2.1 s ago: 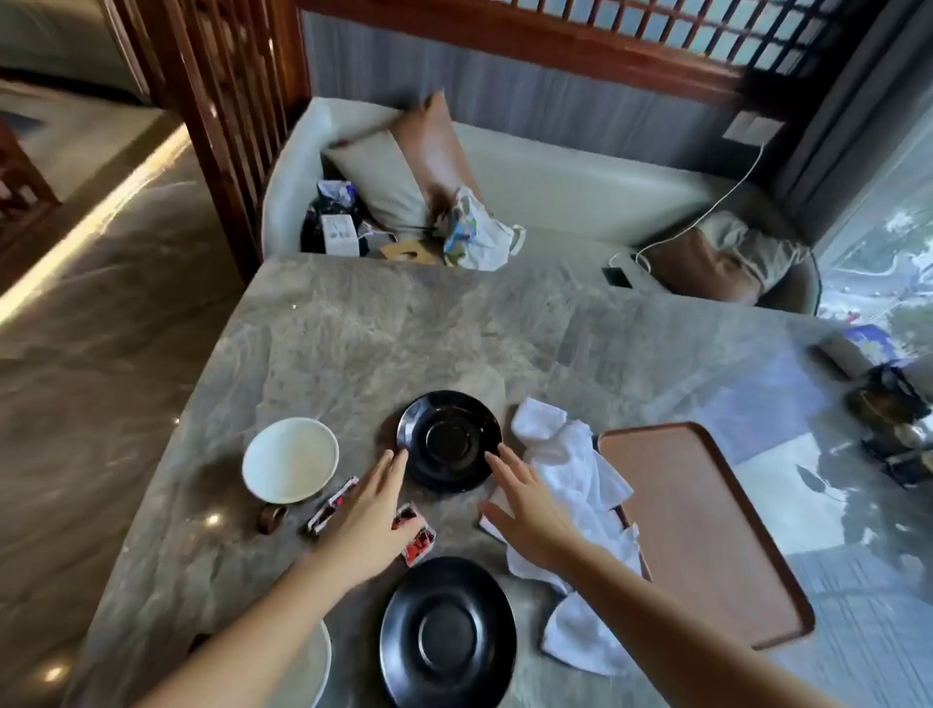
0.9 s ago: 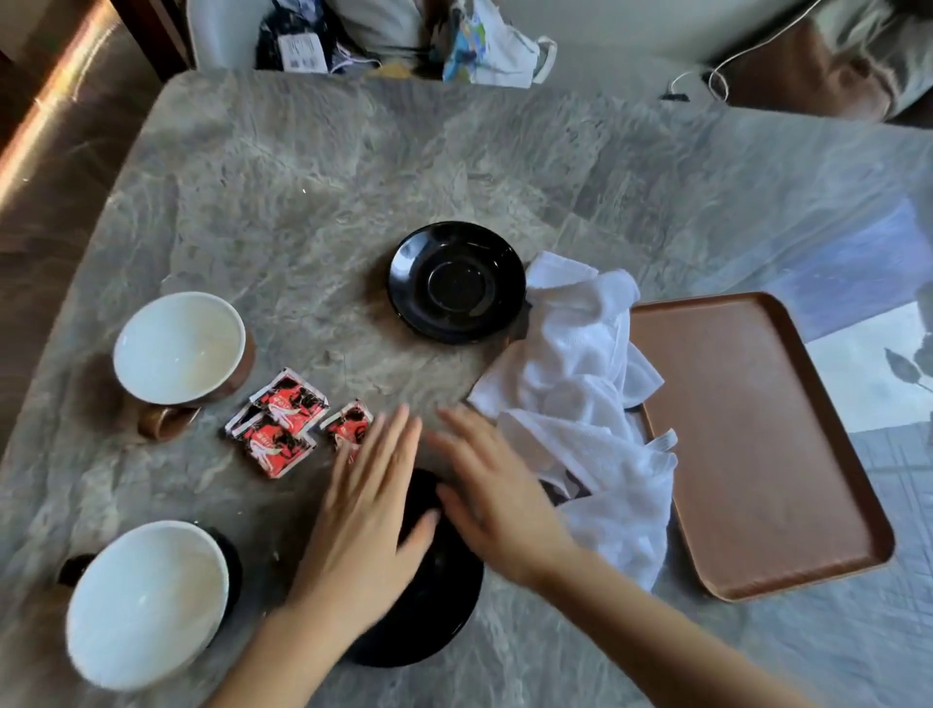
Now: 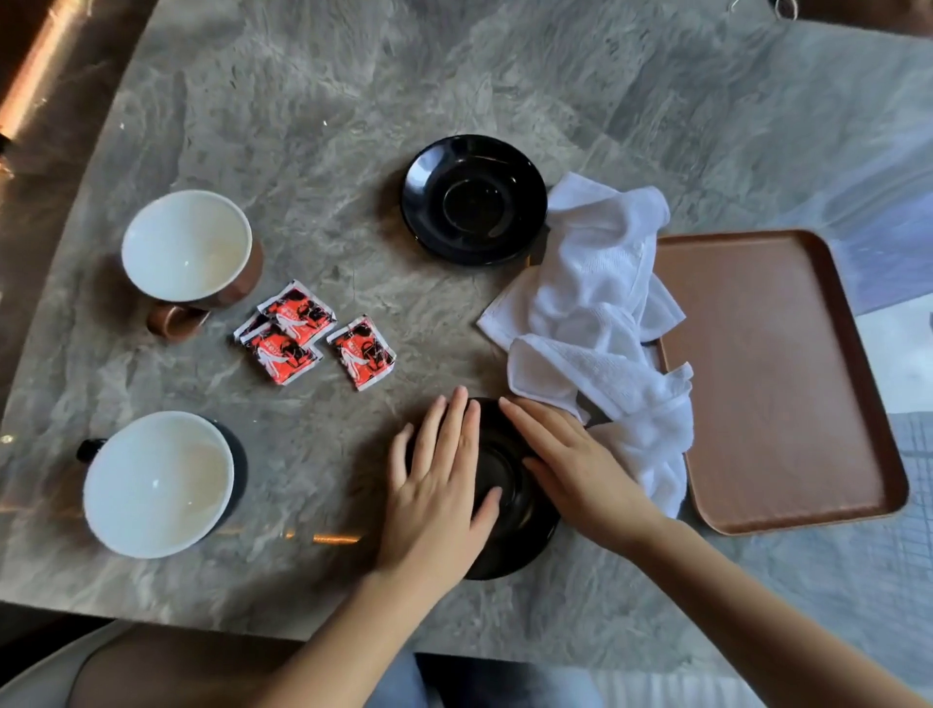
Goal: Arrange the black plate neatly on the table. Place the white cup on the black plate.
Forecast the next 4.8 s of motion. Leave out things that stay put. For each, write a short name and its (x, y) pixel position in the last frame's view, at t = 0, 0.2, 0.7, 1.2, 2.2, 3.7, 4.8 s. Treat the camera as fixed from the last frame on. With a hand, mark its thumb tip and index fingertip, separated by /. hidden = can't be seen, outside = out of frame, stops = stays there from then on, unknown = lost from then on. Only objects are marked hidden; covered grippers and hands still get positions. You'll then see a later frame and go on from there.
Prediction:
white cup with black exterior and handle: (160, 483) (160, 483) (160, 483) (197, 473) (483, 488) (485, 473) (485, 473)
white cup with brown exterior and handle: (189, 250) (189, 250) (189, 250) (189, 250) (189, 250) (293, 169) (477, 169)
left hand: (493, 495)/(466, 408) (493, 497)/(470, 409) (137, 488)/(92, 436) (143, 458)/(133, 425) (441, 488)/(410, 441) (255, 207)/(264, 212) (430, 175)/(427, 186)
right hand: (525, 457)/(504, 395) (526, 458)/(505, 398) (247, 467)/(252, 411) (263, 460)/(242, 414) (517, 475)/(504, 429) (344, 188)/(337, 156) (501, 187)/(512, 167)

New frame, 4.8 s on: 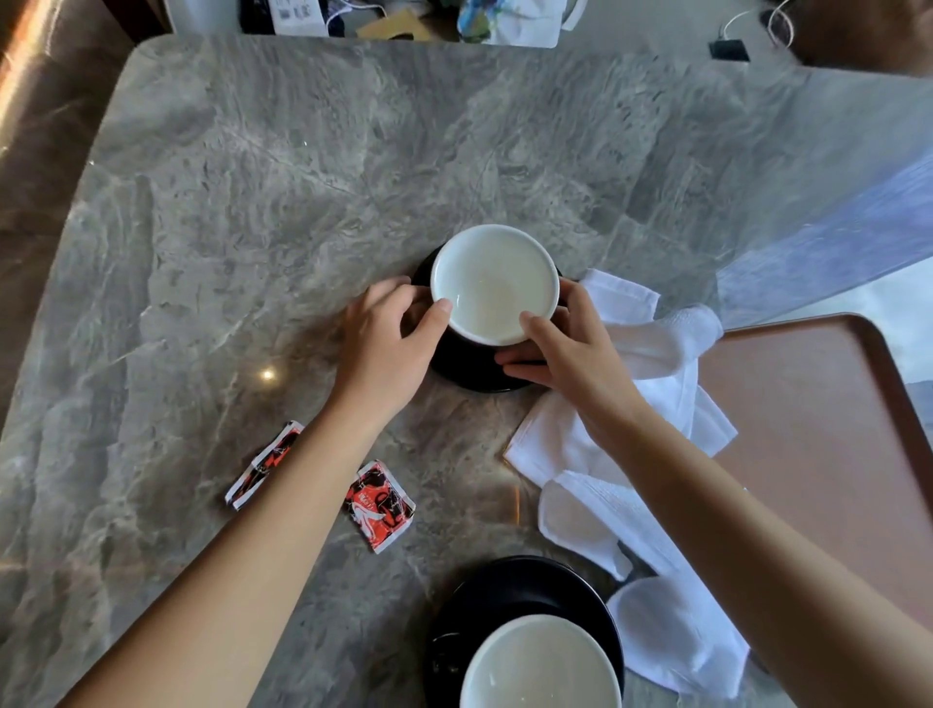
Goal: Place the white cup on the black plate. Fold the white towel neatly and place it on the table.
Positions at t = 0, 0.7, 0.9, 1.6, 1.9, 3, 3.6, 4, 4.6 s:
white towel: (641, 372) (641, 372) (641, 372) (727, 455) (737, 529) outside (152, 563) (206, 525) (199, 518)
left hand: (441, 299)/(437, 301) (469, 320)/(447, 264) (569, 376)/(582, 329) (722, 419)/(762, 314) (784, 397)/(730, 387) outside (54, 488)/(23, 544) (92, 472)/(90, 497) (203, 533)/(162, 475)
right hand: (524, 310)/(533, 280) (575, 334)/(583, 268) (639, 340)/(682, 267) (738, 383)/(717, 376) (807, 393)/(759, 365) (256, 585)/(285, 535) (258, 405)/(295, 410) (282, 392)/(298, 387) (286, 482)/(270, 410)

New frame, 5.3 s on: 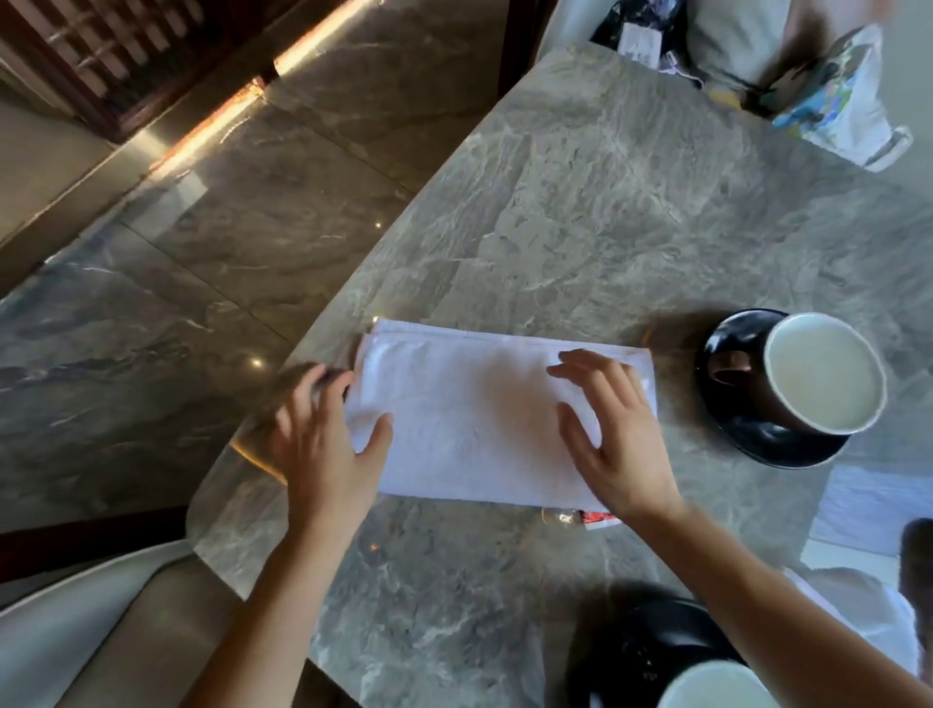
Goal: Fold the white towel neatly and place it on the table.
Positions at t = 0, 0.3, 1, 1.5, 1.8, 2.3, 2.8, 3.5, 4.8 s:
white towel: (496, 418) (496, 418) (476, 422) (468, 414) (548, 372) outside (508, 378) (509, 348) (508, 337)
left hand: (386, 421)/(352, 381) (372, 405)/(351, 360) (360, 422)/(348, 422) (350, 419)/(321, 444) (422, 321)/(417, 317) outside (432, 404)/(430, 407) (453, 284)/(455, 285) (441, 418)/(470, 386)
right hand: (566, 404)/(550, 367) (425, 358)/(381, 329) (391, 337)/(371, 308) (428, 306)/(422, 284) (606, 239)/(607, 233) unknown

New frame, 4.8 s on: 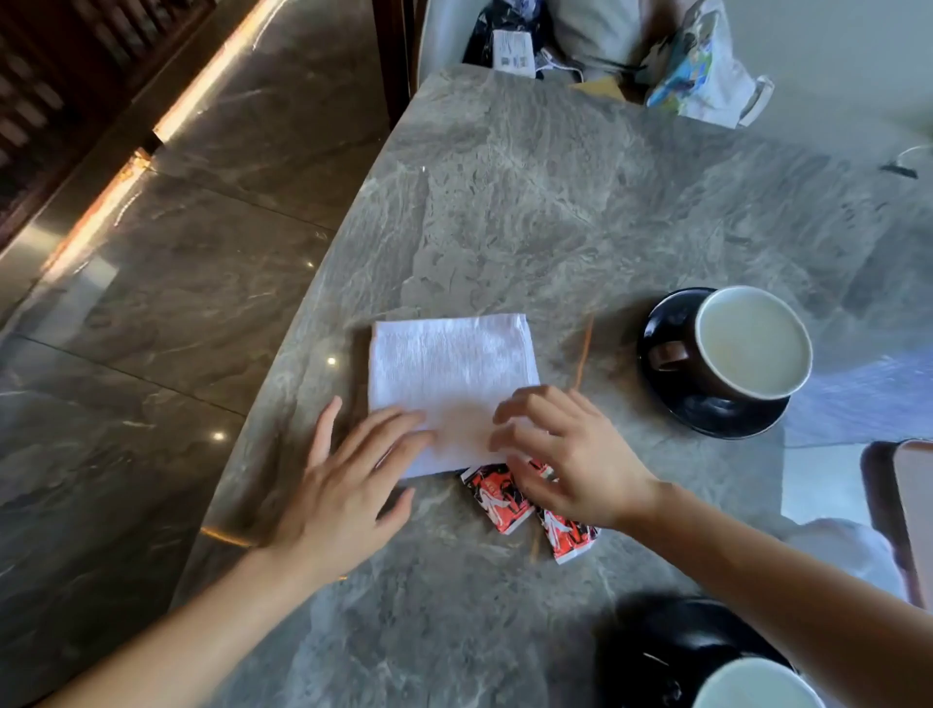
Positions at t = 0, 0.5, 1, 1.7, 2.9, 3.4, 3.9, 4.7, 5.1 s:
white towel: (449, 388) (446, 375) (443, 407) (443, 398) (453, 398) (450, 408) (450, 410) (805, 404) (839, 404)
left hand: (404, 485)/(426, 442) (403, 425)/(422, 416) (398, 425)/(410, 427) (427, 454)/(438, 381) (414, 411)/(413, 359) (417, 438)/(404, 388) (434, 460)/(434, 387) (792, 483)/(784, 492) (837, 459)/(794, 462)
right hand: (511, 454)/(495, 438) (487, 443)/(483, 404) (474, 346)/(482, 339) (458, 330)/(453, 305) (498, 346)/(532, 349) (465, 365)/(470, 341) (470, 375)/(455, 341) (870, 321)/(870, 298) (885, 343)/(901, 322)

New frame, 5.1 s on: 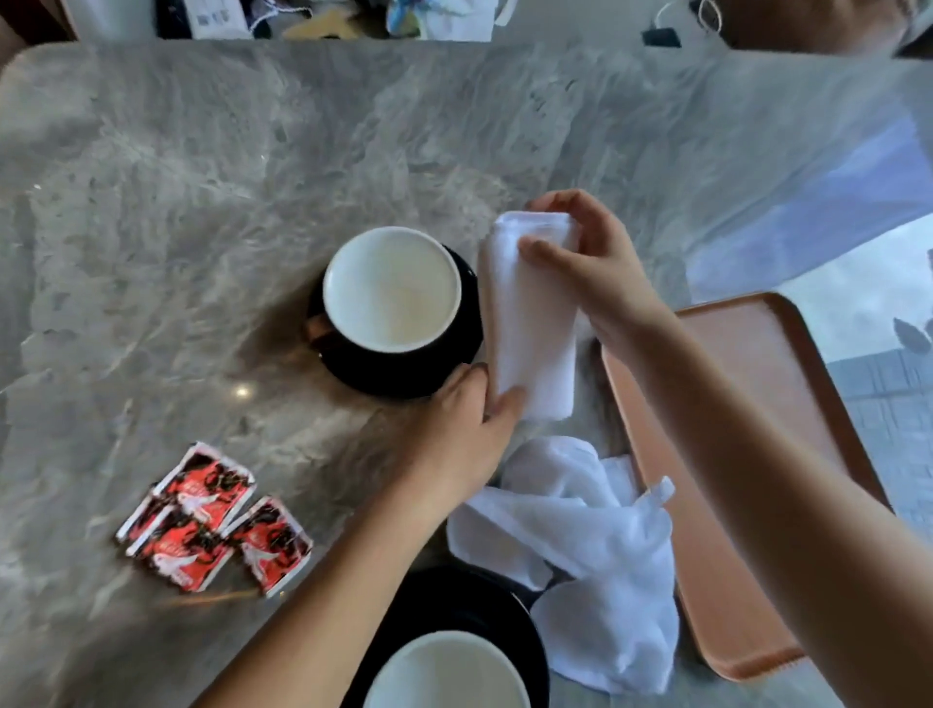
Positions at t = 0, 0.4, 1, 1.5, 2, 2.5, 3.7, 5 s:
white towel: (531, 315) (521, 303) stops
white towel: (583, 555) (583, 555) (580, 562) (517, 520) (116, 430) hidden (152, 525) (183, 513)
left hand: (518, 380)/(503, 391) (531, 413)/(508, 400) (483, 473)/(493, 465) (442, 421)/(431, 449) outside unknown
right hand: (518, 246)/(532, 217) (505, 242)/(507, 212) (500, 357)/(513, 355) (603, 454)/(570, 426) (405, 167)/(305, 200) unknown

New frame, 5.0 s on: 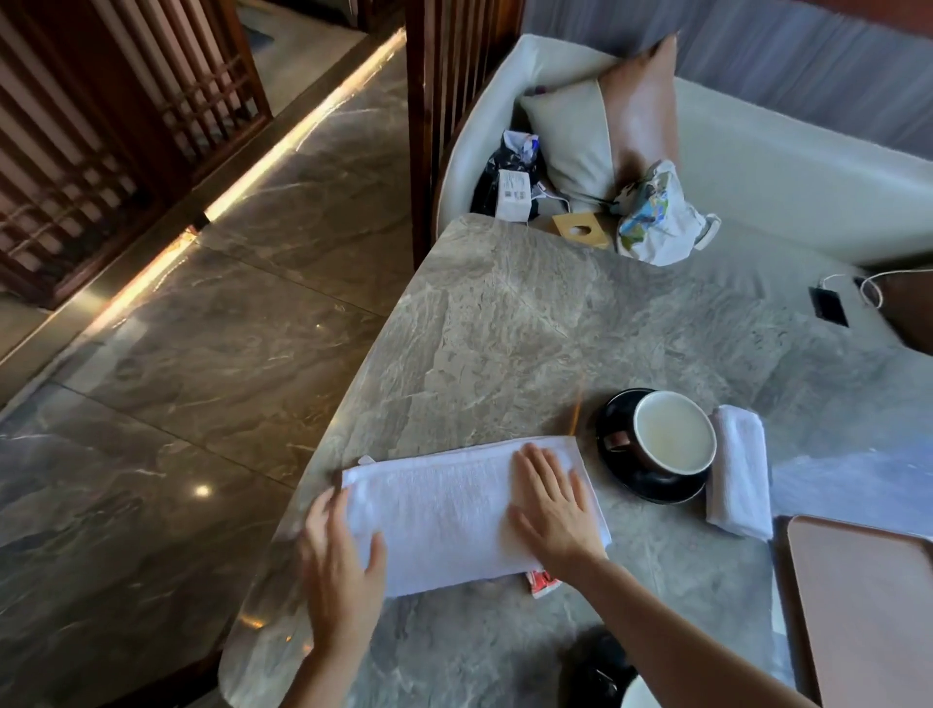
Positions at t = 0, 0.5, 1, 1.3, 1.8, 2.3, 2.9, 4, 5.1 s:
white towel: (466, 514) (498, 516) (503, 525) (484, 397) (394, 569) (392, 582) (393, 545) (396, 559) (404, 581)
left hand: (380, 542)/(353, 500) (403, 606)/(410, 559) (427, 514)/(426, 526) (401, 322)/(404, 349) (320, 563)/(337, 534) (337, 531)/(331, 532) (391, 598)/(385, 533) (358, 621)/(362, 621) (414, 672)/(412, 573)
right hand: (515, 502)/(527, 446) (426, 540)/(366, 519) (514, 464)/(509, 447) (548, 301)/(554, 295) (464, 568)/(470, 560) (440, 537)/(443, 533) (394, 590)/(402, 533) (464, 548)/(456, 537) (408, 528)/(394, 495)

